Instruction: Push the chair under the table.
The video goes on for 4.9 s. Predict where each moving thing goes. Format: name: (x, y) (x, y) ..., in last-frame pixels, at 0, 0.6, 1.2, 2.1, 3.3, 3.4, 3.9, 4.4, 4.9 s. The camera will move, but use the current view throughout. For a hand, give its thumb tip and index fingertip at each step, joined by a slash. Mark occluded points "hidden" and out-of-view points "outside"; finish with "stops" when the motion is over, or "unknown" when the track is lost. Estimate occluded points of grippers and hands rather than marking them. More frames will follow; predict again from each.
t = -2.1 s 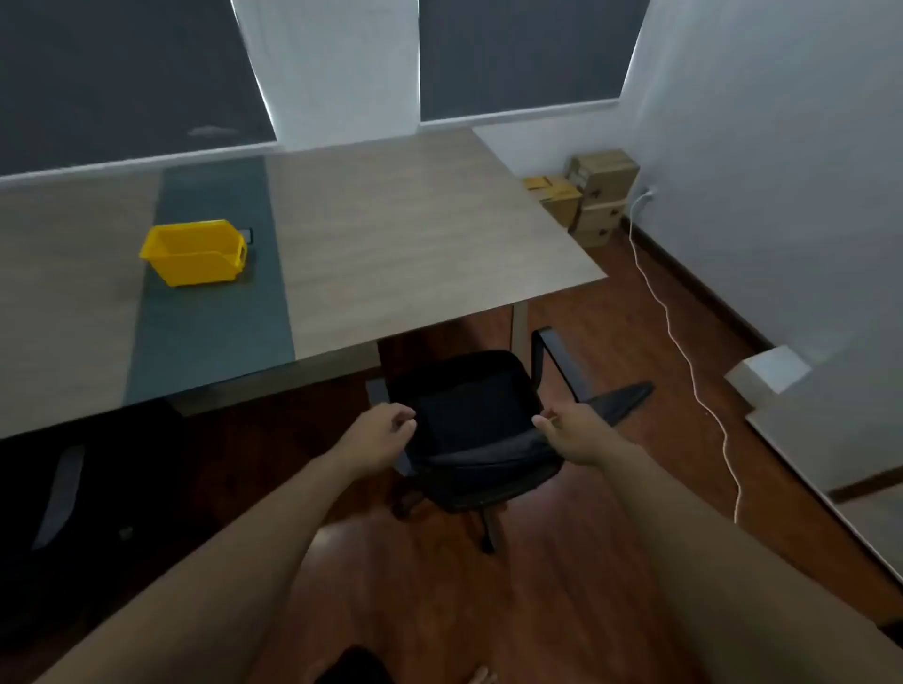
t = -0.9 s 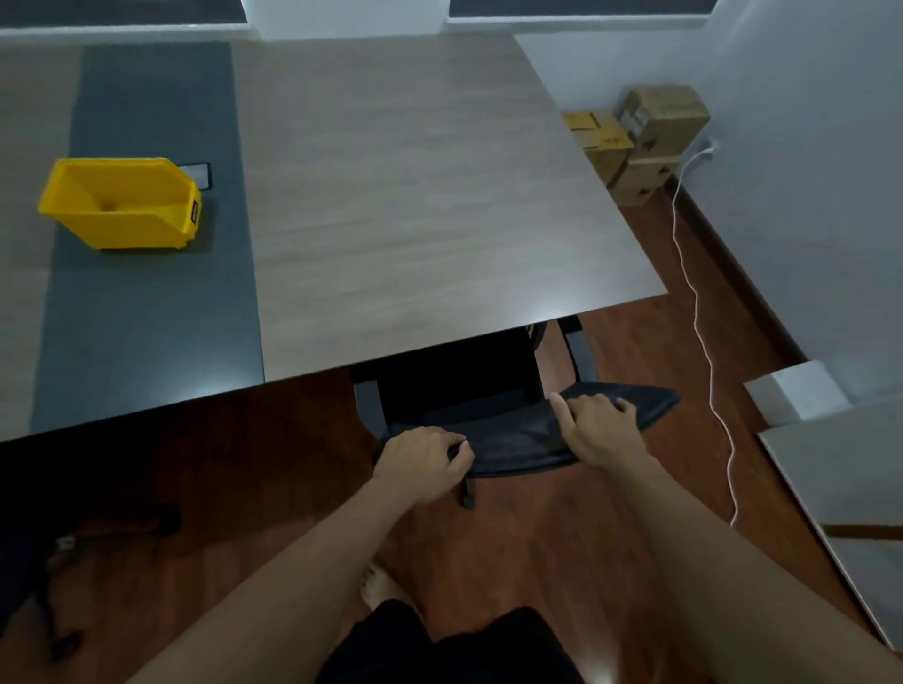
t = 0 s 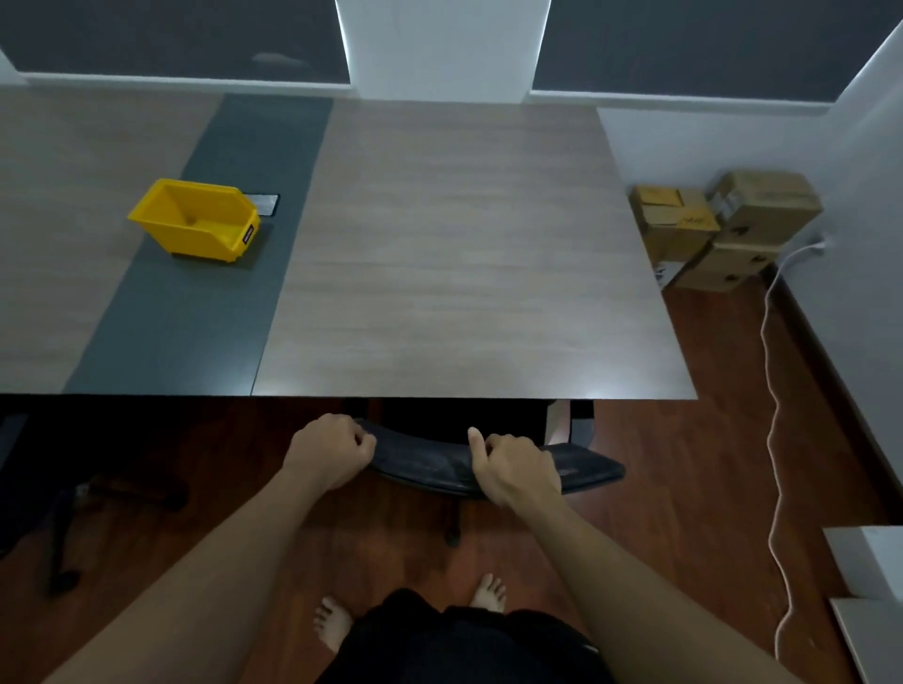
black wheeled office chair: (449, 460) (441, 465) (418, 445) (451, 431) stops
black wheeled office chair: (35, 479) (35, 479) (35, 479) (35, 479) (35, 479) (35, 479) (35, 479) outside outside
left hand: (368, 435)/(356, 457) (354, 446)/(353, 465) (337, 430)/(329, 459) (242, 405)/(250, 404) outside outside outside outside outside
right hand: (472, 429)/(489, 458) (469, 438)/(486, 463) (456, 416)/(473, 438) (375, 372)/(399, 404) outside outside outside outside outside

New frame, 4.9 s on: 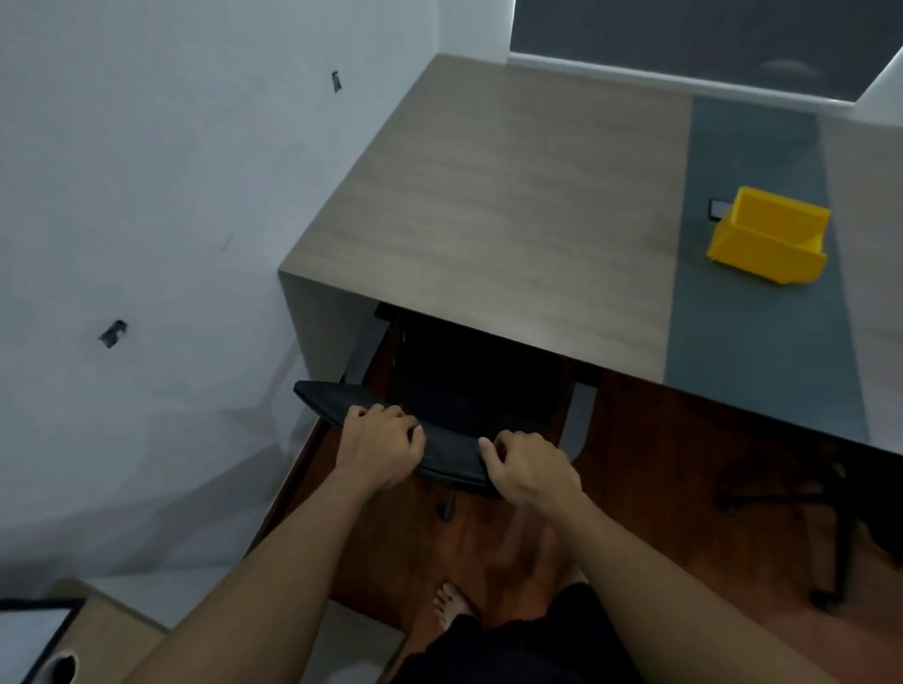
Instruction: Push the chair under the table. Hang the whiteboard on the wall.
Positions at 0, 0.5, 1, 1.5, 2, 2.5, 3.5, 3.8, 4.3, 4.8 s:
black wheeled office chair: (449, 444) (449, 408) (451, 386) (450, 382) (471, 369) (431, 376) stops
left hand: (418, 426)/(410, 433) (423, 362)/(416, 371) (428, 322)/(422, 335) (430, 311)/(426, 329) (476, 320)/(463, 315) (615, 351)/(603, 338) (756, 363)/(731, 347) (723, 361)/(715, 336) (713, 363)/(713, 332) (714, 362)/(714, 333)
right hand: (482, 437)/(498, 455) (485, 369)/(501, 389) (488, 329)/(505, 349) (501, 321)/(515, 341) (548, 327)/(566, 324) (736, 377)/(748, 376) (842, 385)/(847, 375) (800, 382)/(821, 358) stops

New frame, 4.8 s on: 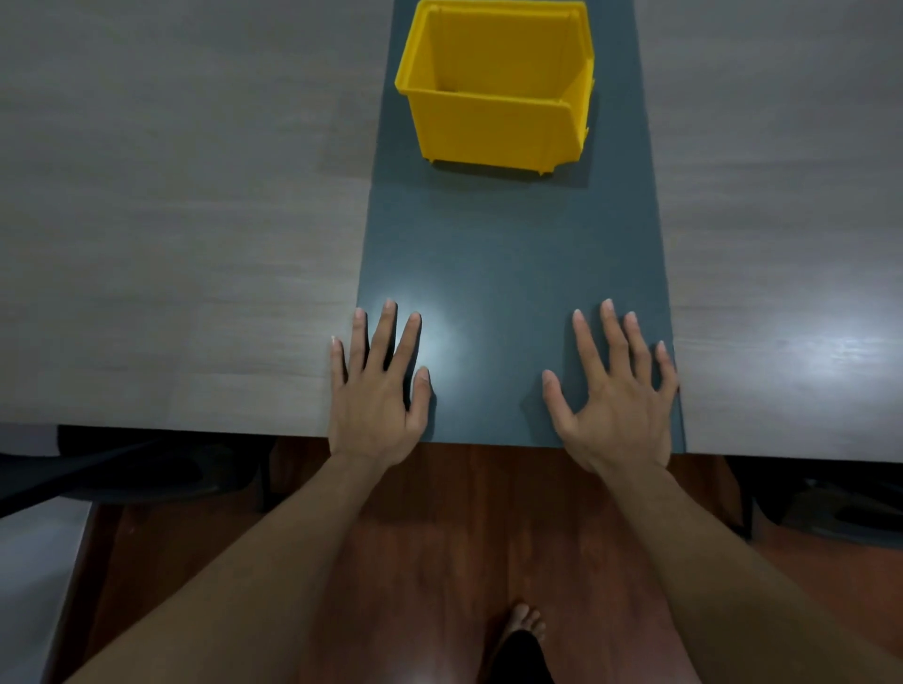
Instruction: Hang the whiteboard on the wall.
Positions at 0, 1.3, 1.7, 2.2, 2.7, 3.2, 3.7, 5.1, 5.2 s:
left hand: (420, 371)/(409, 317) (412, 371)/(407, 324) (414, 366)/(393, 314) (423, 363)/(399, 301) (372, 311)/(346, 290) (166, 264)/(167, 243) outside unknown
right hand: (555, 373)/(590, 312) (554, 374)/(587, 317) (555, 374)/(591, 314) (550, 370)/(593, 304) (563, 330)/(607, 297) (443, 287)/(479, 279) (101, 295)/(175, 268) unknown

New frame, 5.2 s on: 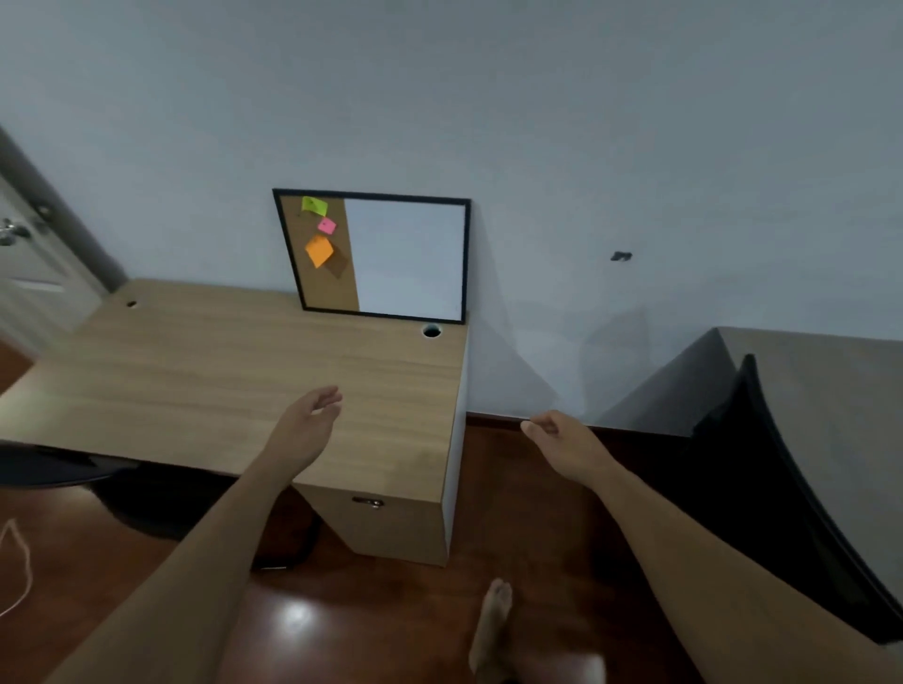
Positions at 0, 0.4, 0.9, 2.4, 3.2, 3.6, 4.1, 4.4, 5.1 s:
black-framed whiteboard with cork strip and sticky notes: (378, 257) (378, 257) (378, 257) (376, 248) (413, 272) (460, 287) (552, 284) (625, 270) (738, 272)
left hand: (338, 403)/(339, 392) (329, 341)/(329, 337) (298, 292)/(300, 292) (288, 235)/(280, 228) (317, 253)/(316, 233) (368, 247)/(369, 228) (443, 249)/(440, 225) (501, 243)/(493, 217) (622, 238)/(611, 235)
right hand: (523, 421)/(532, 425) (475, 344)/(480, 347) (444, 298)/(452, 301) (462, 246)/(464, 257) (517, 285)/(526, 293) (579, 322)/(587, 331) (687, 310)/(696, 319) (769, 293)/(770, 301) (882, 307)/(878, 311)

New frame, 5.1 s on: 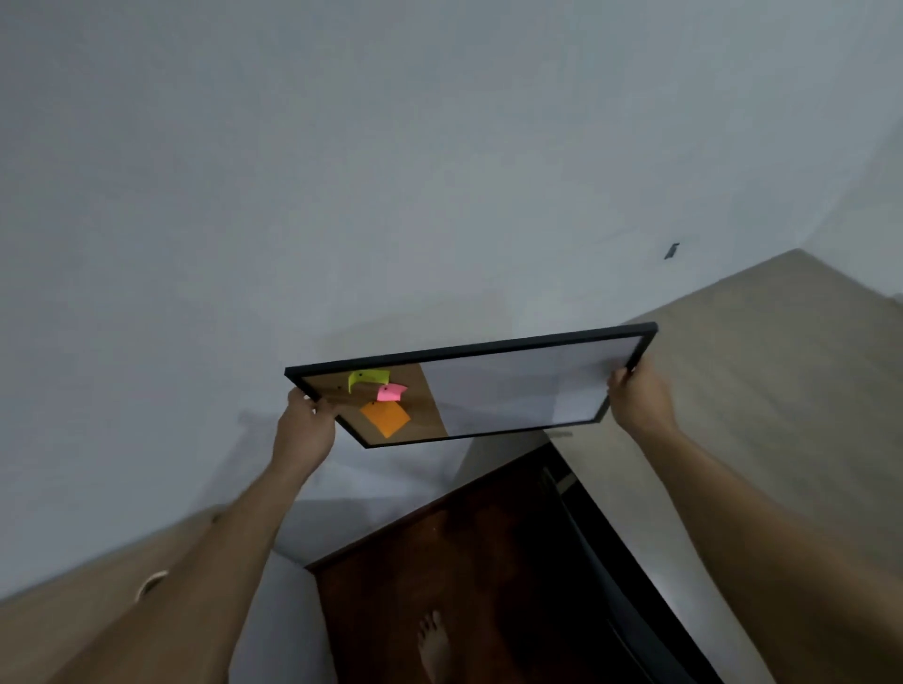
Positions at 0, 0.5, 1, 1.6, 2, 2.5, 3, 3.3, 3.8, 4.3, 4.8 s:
black-framed whiteboard with cork strip and sticky notes: (480, 391) (508, 364) (505, 341) (510, 332) (523, 326) (568, 294) (606, 278) (609, 279) (604, 292) stops
left hand: (327, 402)/(317, 392) (372, 366)/(375, 374) (374, 355)/(381, 368) (396, 353)/(394, 358) (427, 381)/(420, 360) (484, 353)/(473, 330) (530, 341)/(513, 312) (529, 345)/(512, 320) (539, 365)/(533, 362) (626, 414)/(631, 415) (762, 582)/(770, 589)
right hand: (625, 375)/(624, 375) (631, 337)/(640, 341) (592, 295)/(607, 294) (539, 329)/(564, 322) (542, 312)/(560, 330) (592, 288)/(601, 291) (603, 283)/(604, 286) (603, 296)/(602, 305) (638, 334)/(633, 349) (761, 446)/(758, 478) outside

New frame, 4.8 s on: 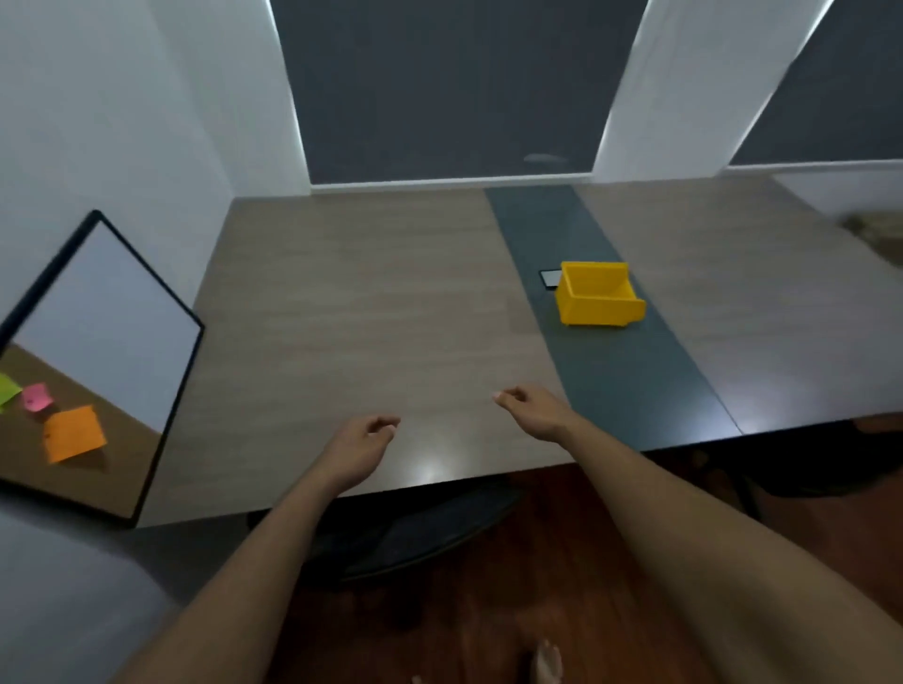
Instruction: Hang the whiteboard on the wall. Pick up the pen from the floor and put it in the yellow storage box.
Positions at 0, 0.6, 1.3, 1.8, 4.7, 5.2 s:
left hand: (389, 432)/(398, 428) (631, 467)/(634, 463) outside outside unknown
right hand: (494, 395)/(501, 399) (747, 485)/(734, 494) outside outside unknown

